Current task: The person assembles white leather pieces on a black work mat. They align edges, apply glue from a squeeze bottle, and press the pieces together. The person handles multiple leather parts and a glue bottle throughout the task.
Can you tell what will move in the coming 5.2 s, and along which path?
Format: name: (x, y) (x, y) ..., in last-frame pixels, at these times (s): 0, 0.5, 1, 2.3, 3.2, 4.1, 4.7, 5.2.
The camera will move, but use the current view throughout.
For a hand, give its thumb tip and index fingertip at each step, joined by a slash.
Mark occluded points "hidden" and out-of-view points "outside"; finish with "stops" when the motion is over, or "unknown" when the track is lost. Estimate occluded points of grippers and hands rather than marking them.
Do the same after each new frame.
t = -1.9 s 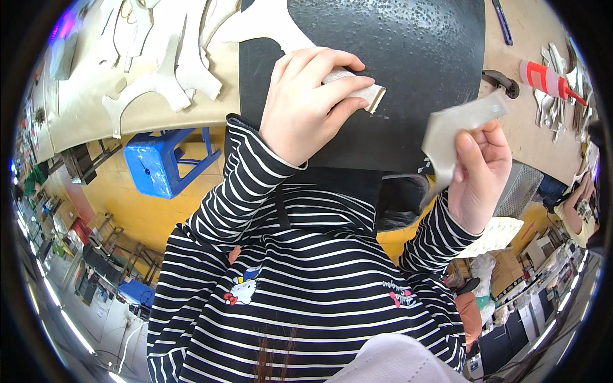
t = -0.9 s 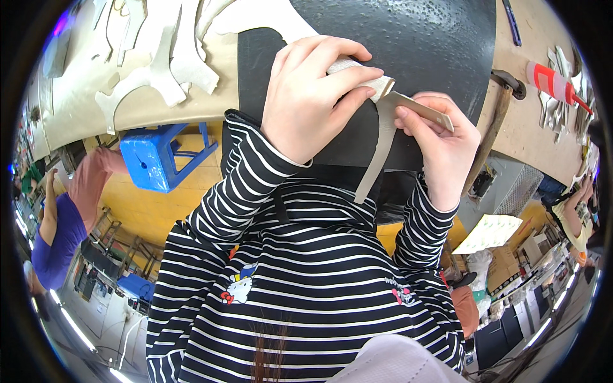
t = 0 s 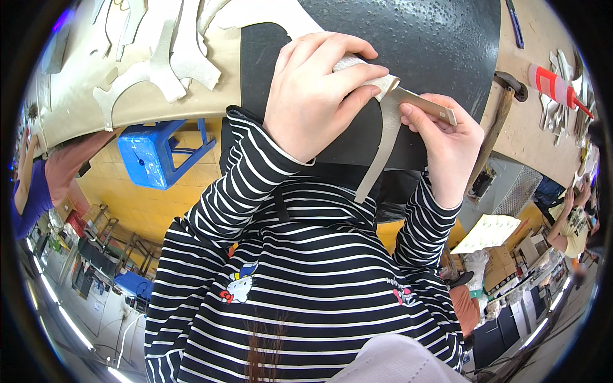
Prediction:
small Y-shaped leather piece: (393, 105) (393, 104) (395, 103) (400, 94) (411, 91) (398, 100) stops
wooden-handled hammer: (509, 96) (509, 96) (509, 96) (509, 96) (509, 96) (488, 133) (473, 167) (478, 179)
left hand: (367, 88)/(380, 71) (368, 96)/(385, 73) (369, 99)/(384, 76) (366, 102)/(383, 81) (360, 104)/(382, 89) (345, 89)/(356, 74) stops
right hand: (407, 108)/(411, 97) (405, 109)/(411, 98) (404, 112)/(412, 95) (402, 93)/(407, 88) (445, 81)/(472, 70) (441, 163)/(454, 134) (434, 175)/(452, 139) (447, 200)/(442, 171)

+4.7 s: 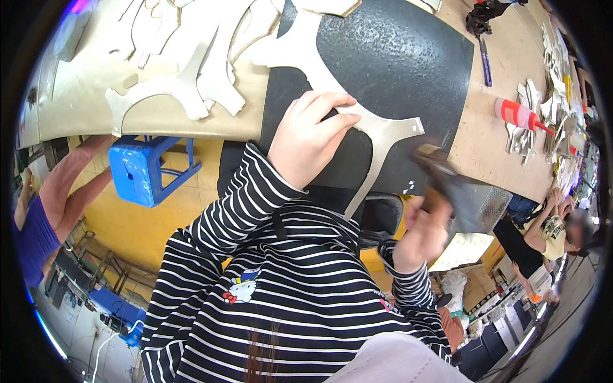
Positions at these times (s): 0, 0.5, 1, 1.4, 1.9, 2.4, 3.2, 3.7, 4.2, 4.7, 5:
small Y-shaped leather piece: (386, 133) (386, 133) (386, 133) (386, 133) (402, 159) (394, 159) (530, 152) hidden (534, 49) stops
large branched leather piece: (300, 51) (300, 51) (300, 51) (300, 51) (343, 158) (340, 164) (459, 95) (547, 27) (531, 25) (509, 25) (509, 25)
wooden-handled hammer: (443, 187) (447, 194) (404, 140) (442, 100) (443, 80) stops
small Y-shaped leather piece: (187, 88) (187, 88) (187, 88) (187, 88) (187, 88) (187, 88) (187, 88) (187, 88) (187, 88) (203, 72) (204, 72)
large branched leather piece: (142, 90) (142, 90) (142, 90) (142, 90) (142, 90) (142, 90) (142, 90) (142, 90) (142, 90) (132, 98) (134, 111)
left hand: (343, 128)/(352, 117) (343, 127)/(353, 117) (342, 128)/(351, 117) (352, 130)/(369, 103) (368, 172)/(361, 161) (388, 196)/(379, 177) (370, 119)/(383, 90) (351, 122)/(360, 110) (331, 103)/(337, 87) (190, 91)/(179, 69) (191, 88)/(177, 73)
right hand: (411, 195)/(426, 166) (423, 213)/(418, 191) (418, 188)/(425, 159) (436, 141)/(447, 113) (396, 169)/(389, 152) (414, 162)/(385, 169) (539, 175)/(541, 164) unknown

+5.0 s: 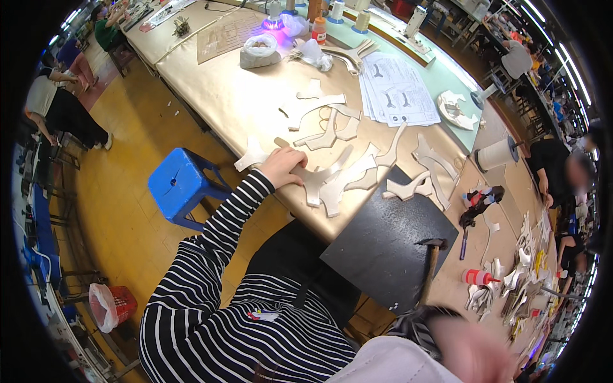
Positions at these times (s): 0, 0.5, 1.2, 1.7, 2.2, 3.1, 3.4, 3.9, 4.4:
small Y-shaped leather piece: (316, 180) (386, 218) (416, 261) (410, 261) (408, 258) (410, 257) (406, 267) (402, 271) (407, 278)
large branched leather piece: (257, 156) (297, 218) hidden hidden hidden (371, 262) hidden hidden hidden
left hand: (301, 181)/(303, 166) (365, 233)/(373, 223) (398, 270)/(408, 264) (392, 269)/(398, 264) (392, 264)/(394, 259) (387, 257)/(395, 252) (387, 269)/(398, 261) (380, 275)/(395, 267) (388, 274)/(394, 271)
right hand: (448, 240)/(468, 228) (370, 241)/(380, 234) (405, 271)/(409, 270) (401, 271)/(405, 270) (397, 269)/(401, 267) (401, 272)/(411, 265) (389, 272)/(395, 266) (386, 278)/(387, 272) (392, 279)/(390, 280)

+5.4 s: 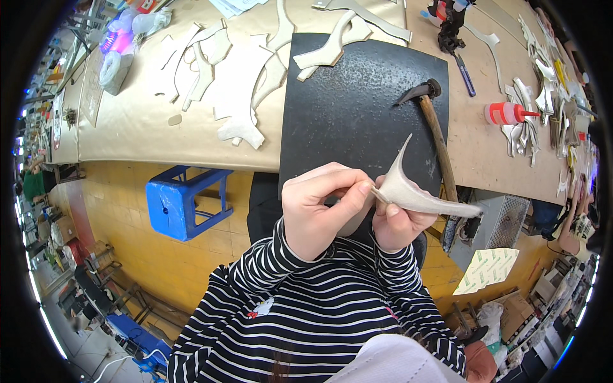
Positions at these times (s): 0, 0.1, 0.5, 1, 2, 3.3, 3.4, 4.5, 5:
small Y-shaped leather piece: (398, 188) (396, 178) (384, 172) (432, 184) (288, 132) (350, 83) (350, 83) (350, 152) (369, 154)
large branched leather piece: (354, 218) (354, 213) (351, 183) (280, 141) (307, 113) stops
blue-capped glue bottle with red tape: (442, 11) (442, 11) (442, 11) (442, 11) (442, 11) (420, 113) (411, 124) (496, 207) (485, 206)
dark brown rag: (451, 28) (451, 28) (451, 28) (451, 28) (451, 28) (504, 112) (514, 130) (442, 25) (442, 25)
left hand: (367, 188)/(369, 180) (361, 182)/(363, 175) (344, 168)/(344, 166) (275, 114)/(286, 110) (322, 163)/(324, 150) (413, 151)/(415, 57) (406, 160)/(403, 72) (350, 164)/(339, 151) (364, 163)/(365, 164)
right hand: (385, 198)/(377, 197) (383, 193)/(373, 193) (374, 179)/(366, 188) (442, 194)/(429, 210) (474, 125)/(477, 122) unknown

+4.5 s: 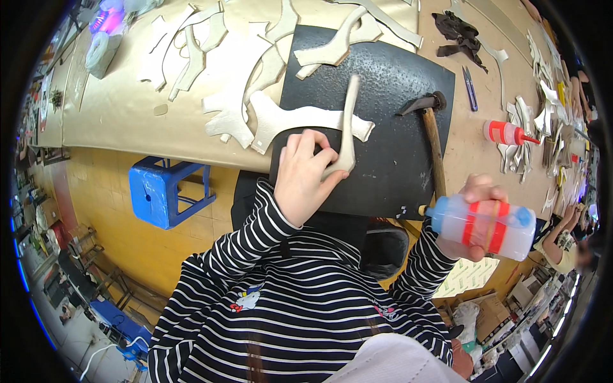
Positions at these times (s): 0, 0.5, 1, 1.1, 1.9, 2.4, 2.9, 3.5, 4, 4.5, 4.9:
small Y-shaped leather piece: (345, 159) (368, 170) (381, 175) (383, 176) (387, 175) (388, 172) (380, 166) (372, 165) (374, 168) stops
blue-capped glue bottle with red tape: (484, 225) (474, 224) (477, 220) (478, 219) (483, 223) (479, 226) (465, 244) (460, 250) (466, 246) (474, 234) (470, 226)
left hand: (344, 170)/(333, 156) (361, 179)/(362, 178) (371, 191)/(370, 186) (373, 193)/(372, 186) (377, 195)/(378, 184) (378, 192)/(371, 188) (371, 184)/(374, 175) (364, 178)/(368, 171) (363, 180)/(369, 174) (363, 180)/(367, 179) (366, 181)/(366, 184)
right hand: (467, 265)/(511, 186) (477, 267)/(515, 214) (491, 256)/(504, 200) (493, 256)/(503, 201) (499, 253)/(505, 204) (477, 275)/(510, 207) (430, 286)/(485, 197) (414, 290)/(475, 204) (421, 294)/(489, 200) (442, 286)/(505, 189) (444, 277)/(505, 183)

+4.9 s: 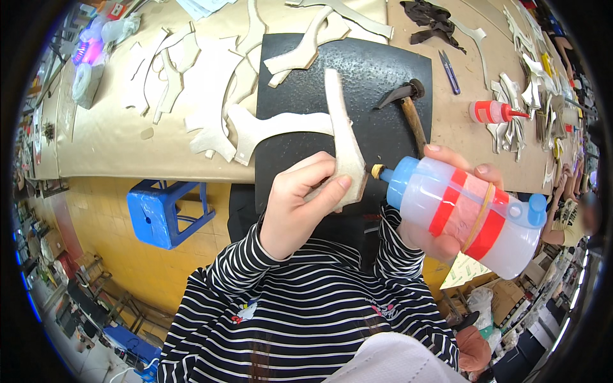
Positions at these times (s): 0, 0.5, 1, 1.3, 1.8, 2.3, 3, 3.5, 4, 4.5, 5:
small Y-shaped leather piece: (351, 168) (348, 166) (335, 156) (318, 193) (362, 165) stops
large branched leather piece: (283, 123) (283, 123) (283, 123) (283, 123) (260, 134) (290, 178) (296, 183) (296, 184) (297, 189) (300, 196) (247, 182)
blue-capped glue bottle with red tape: (465, 213) (463, 215) (464, 201) (492, 194) (481, 207) (462, 218) (442, 228) (439, 229) (441, 238) (446, 232) (475, 74)
left hand: (346, 180)/(348, 183) (344, 178)/(346, 178) (333, 173)/(336, 164) (308, 197)/(321, 179) (320, 138)/(324, 120) (323, 179)/(321, 164) (324, 185)/(326, 167) (325, 187)/(328, 170) (329, 192)/(331, 173) (332, 200)/(335, 180) (262, 177)/(270, 165)
right hand: (437, 269)/(492, 162) (430, 268)/(485, 162) (466, 252)/(469, 152) (512, 219)/(494, 155) (493, 227)/(505, 177) (455, 287)/(492, 179) (408, 281)/(459, 183) (407, 284)/(460, 185) (402, 290)/(459, 191) (410, 282)/(464, 181) (489, 60)/(464, 44)

